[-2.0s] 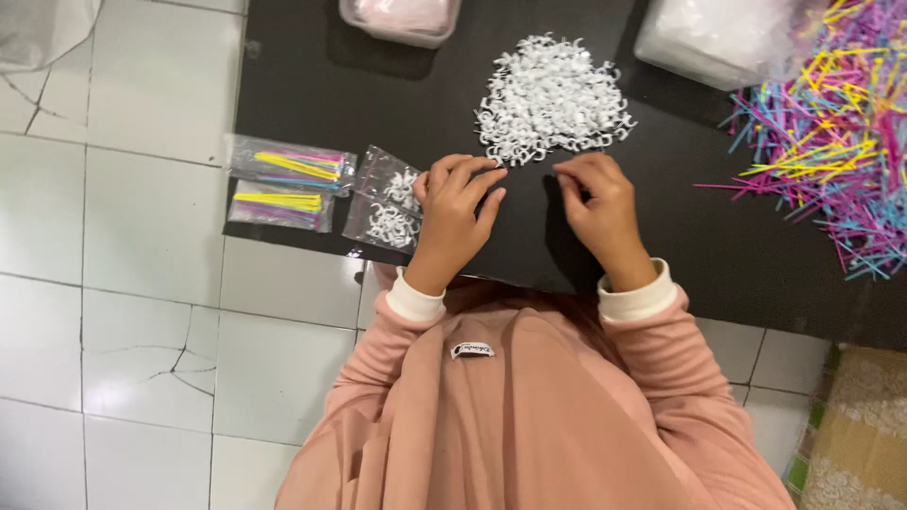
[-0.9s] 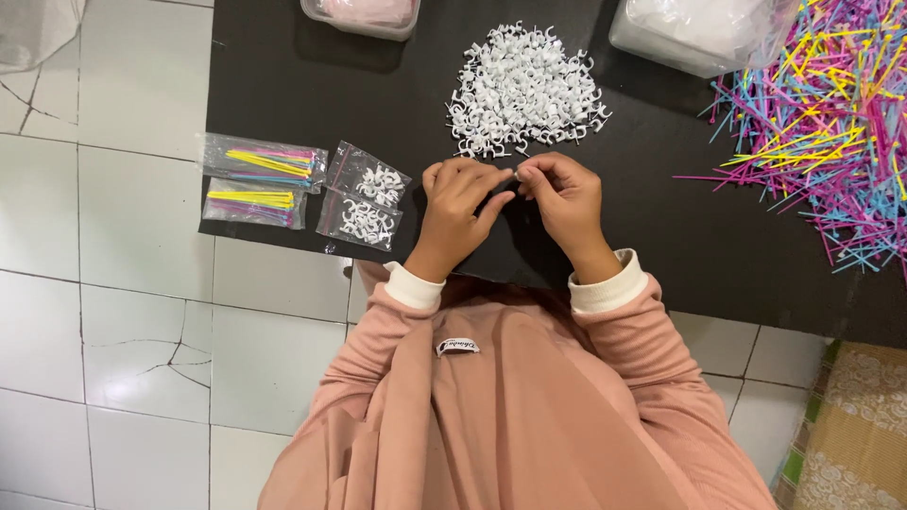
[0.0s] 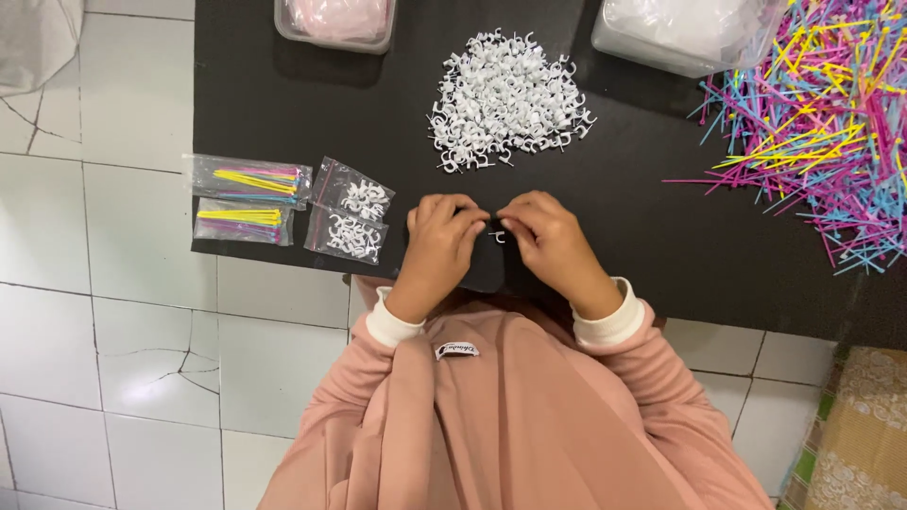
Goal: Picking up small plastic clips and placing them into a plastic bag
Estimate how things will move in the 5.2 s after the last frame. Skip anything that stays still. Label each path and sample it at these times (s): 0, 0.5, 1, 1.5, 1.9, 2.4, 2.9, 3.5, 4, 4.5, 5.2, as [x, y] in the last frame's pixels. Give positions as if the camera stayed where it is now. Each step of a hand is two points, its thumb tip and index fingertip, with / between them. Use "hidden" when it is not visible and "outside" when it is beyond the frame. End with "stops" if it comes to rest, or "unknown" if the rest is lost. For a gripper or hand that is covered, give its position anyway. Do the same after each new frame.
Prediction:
white plastic cable clip: hidden [488, 164] [514, 189] [501, 236] [506, 247] [512, 242] stops
white plastic cable clip: hidden hidden hidden hidden hidden hidden [511, 166] [518, 187] [517, 253] [517, 261] [517, 261]
left hand: [481, 225]/[485, 222] [485, 166]/[484, 166] [513, 193]/[513, 187] [502, 241]/[503, 225] [498, 246]/[498, 244] [498, 175]/[498, 172] [502, 171]/[506, 165] [515, 188]/[522, 177] [512, 258]/[512, 254] [504, 236]/[499, 228] [535, 153]/[534, 143]
right hand: [504, 221]/[499, 218] [510, 169]/[501, 162] [516, 192]/[517, 177] [512, 230]/[510, 227] [518, 241]/[510, 237] [511, 168]/[500, 157] [512, 173]/[522, 164] [526, 183]/[528, 183] [523, 246]/[520, 245] [542, 222]/[534, 218] [550, 156]/[541, 144]

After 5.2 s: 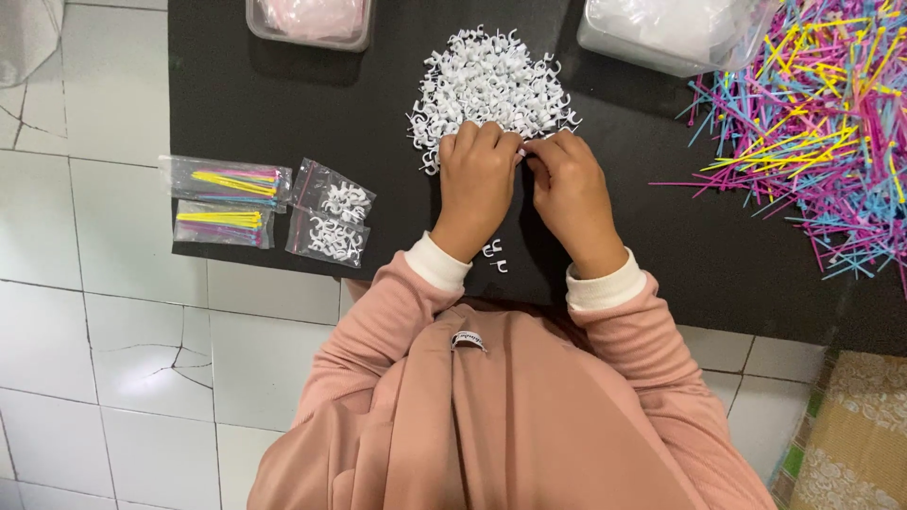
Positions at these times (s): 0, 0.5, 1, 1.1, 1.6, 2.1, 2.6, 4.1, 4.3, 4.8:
white plastic cable clip: [522, 152] [525, 156] [516, 237] [514, 243] [509, 249] [501, 255] stops
left hand: [519, 160]/[517, 149] [522, 162]/[520, 155] [502, 261]/[499, 230] [494, 281]/[494, 233] [499, 273]/[505, 244] [493, 253]/[497, 227] [499, 174]/[500, 155] [483, 269]/[482, 263] [478, 259]/[476, 252] [477, 289]/[474, 259]
right hand: [534, 162]/[525, 150] [524, 168]/[521, 152] [516, 235]/[512, 231] [515, 241]/[511, 236] [513, 249]/[507, 245] [527, 231]/[517, 222] [509, 169]/[507, 152] [495, 261]/[489, 258] [496, 247]/[492, 243] [503, 234]/[494, 226]

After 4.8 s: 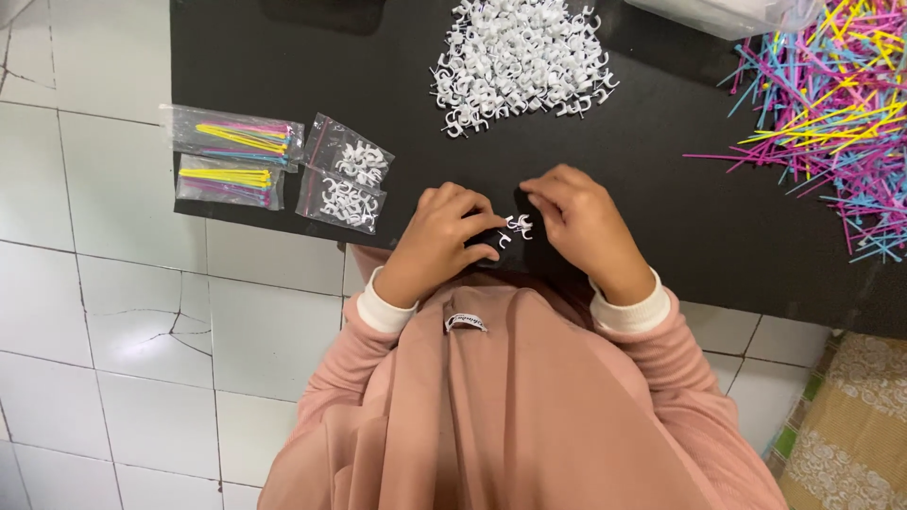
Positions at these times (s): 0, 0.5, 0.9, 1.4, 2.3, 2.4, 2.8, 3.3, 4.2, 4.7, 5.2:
white plastic cable clip: hidden hidden hidden hidden [500, 152] [503, 158] [507, 209] [503, 206] [503, 206] hidden hidden
white plastic cable clip: hidden hidden hidden hidden [487, 132] [487, 132] [487, 132] [486, 133] [492, 140] [511, 205] [504, 204]
left hand: [500, 255]/[499, 223] [508, 242]/[508, 217] [514, 236]/[508, 209] [475, 141]/[474, 130] [490, 155]/[492, 151] [498, 155]/[496, 152] [498, 213]/[497, 208] [476, 153]/[479, 136] [487, 142]/[475, 147] [507, 209]/[493, 210] [487, 182]/[488, 173]
right hand: [531, 197]/[521, 189] [527, 242]/[518, 213] [524, 222]/[518, 195] [488, 127]/[491, 122] [506, 147]/[504, 142] [510, 149]/[508, 148] [514, 202]/[513, 201] [497, 145]/[496, 134] [499, 131]/[499, 134] [518, 195]/[520, 197] [520, 179]/[518, 178]

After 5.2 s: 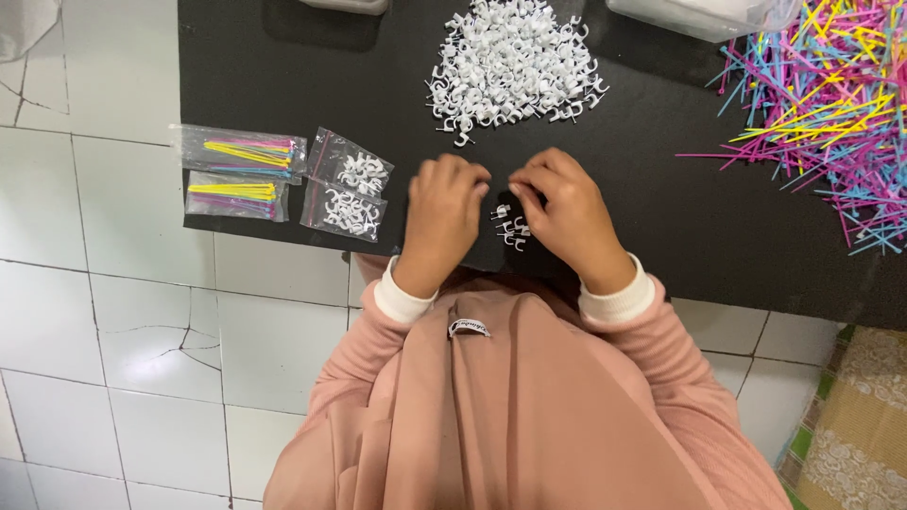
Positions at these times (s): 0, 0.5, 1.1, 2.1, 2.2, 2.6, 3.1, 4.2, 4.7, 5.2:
white plastic cable clip: [462, 140] [465, 137] [505, 174] [516, 212] [515, 212] [506, 213] [504, 208] hidden hidden hidden
white plastic cable clip: hidden hidden hidden hidden hidden hidden hidden [550, 115] [557, 121] [548, 191]
left hand: [484, 189]/[484, 180] [467, 149]/[458, 143] [507, 181]/[505, 167] [518, 219]/[516, 214] [519, 218]/[515, 214] [510, 224]/[506, 216] [515, 173]/[510, 164] [536, 136]/[542, 117] [541, 131]/[549, 118] [541, 192]/[542, 188]
right hand: [515, 185]/[513, 184] [479, 145]/[471, 139] [508, 176]/[507, 169] [516, 219]/[520, 213] [518, 216]/[519, 209] [514, 221]/[512, 208] [548, 147]/[543, 144] [549, 127]/[559, 117] [553, 124]/[557, 117] [547, 190]/[549, 179]

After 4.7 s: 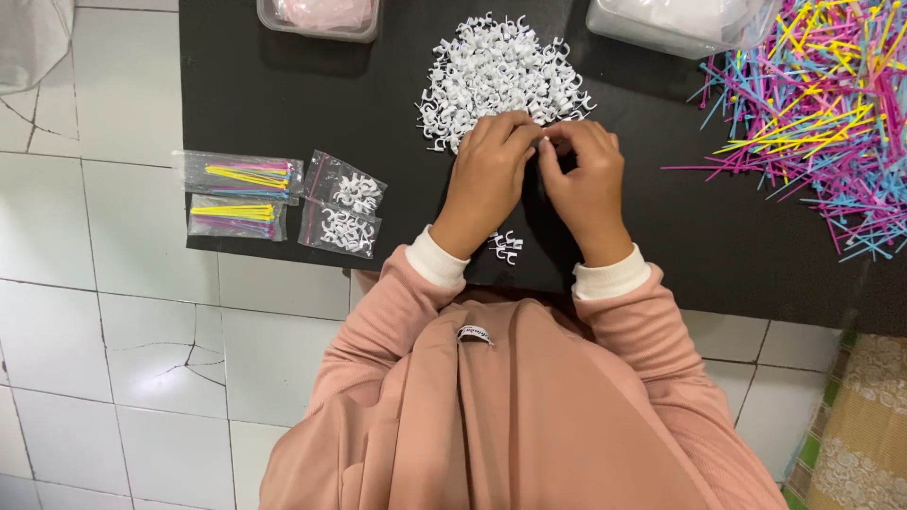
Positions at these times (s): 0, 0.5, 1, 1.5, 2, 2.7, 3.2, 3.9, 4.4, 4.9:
white plastic cable clip: [546, 139] [539, 207] [507, 232] hidden hidden hidden hidden hidden hidden hidden
white plastic cable clip: hidden hidden hidden hidden [541, 134] [543, 157] [518, 212] [509, 225] [491, 223] [491, 223]
left hand: [531, 149]/[538, 136] [531, 209]/[532, 205] [505, 234]/[500, 233] [530, 202]/[525, 199] [532, 164]/[533, 143] [539, 164]/[538, 155] [514, 220]/[511, 215] [501, 234]/[500, 223] [460, 172]/[452, 163] [462, 163]/[449, 156]
right hand: [543, 142]/[545, 135] [539, 205]/[540, 195] [512, 225]/[510, 223] [550, 179]/[544, 171] [542, 146]/[548, 130] [552, 152]/[546, 151] [520, 209]/[519, 200] [520, 221]/[512, 216] [480, 160]/[457, 151] [479, 156]/[458, 139]

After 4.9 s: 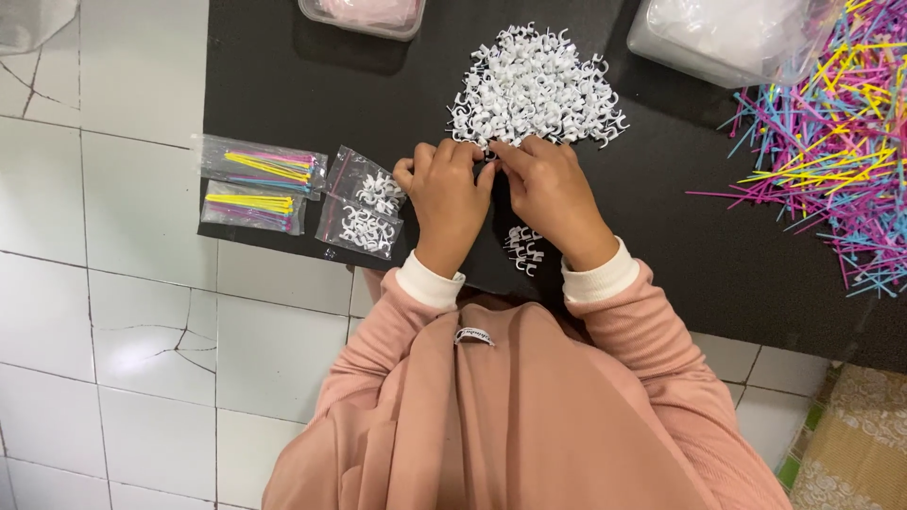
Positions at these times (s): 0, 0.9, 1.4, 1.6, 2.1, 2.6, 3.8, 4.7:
white plastic cable clip: [486, 153] [485, 186] [507, 218] stops
white plastic cable clip: [495, 156] [503, 179] [504, 181] [504, 181] [504, 178] [508, 183] [513, 230] [513, 230]
left hand: [489, 170]/[478, 162] [477, 186]/[481, 174] [492, 220]/[499, 218] [494, 231]/[505, 235] [490, 195]/[501, 186] [508, 189]/[507, 181] [509, 208]/[502, 204] [511, 163]/[515, 151]
right hand: [509, 165]/[490, 146] [515, 179]/[505, 174] [513, 211]/[506, 208] [508, 214]/[506, 214] [506, 185]/[512, 179] [515, 185]/[514, 186] [526, 182]/[525, 178] [523, 154]/[529, 147]

